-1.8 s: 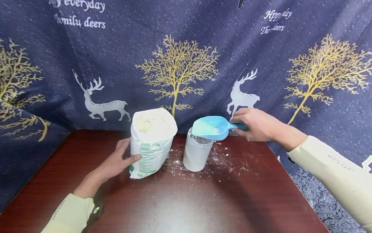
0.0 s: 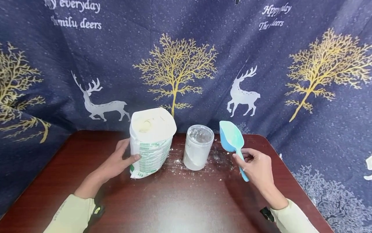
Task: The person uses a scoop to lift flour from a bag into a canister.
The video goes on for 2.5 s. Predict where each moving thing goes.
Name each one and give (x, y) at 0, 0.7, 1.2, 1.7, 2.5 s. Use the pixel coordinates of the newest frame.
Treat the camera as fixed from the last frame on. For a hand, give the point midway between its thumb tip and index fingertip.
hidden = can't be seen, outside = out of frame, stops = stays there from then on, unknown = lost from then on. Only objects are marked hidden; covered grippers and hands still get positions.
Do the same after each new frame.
blue plastic scoop: (233, 142) (234, 151) (232, 154) (230, 156) (230, 158)
right hand: (236, 155) (237, 163) (235, 166) (233, 168) (232, 171)

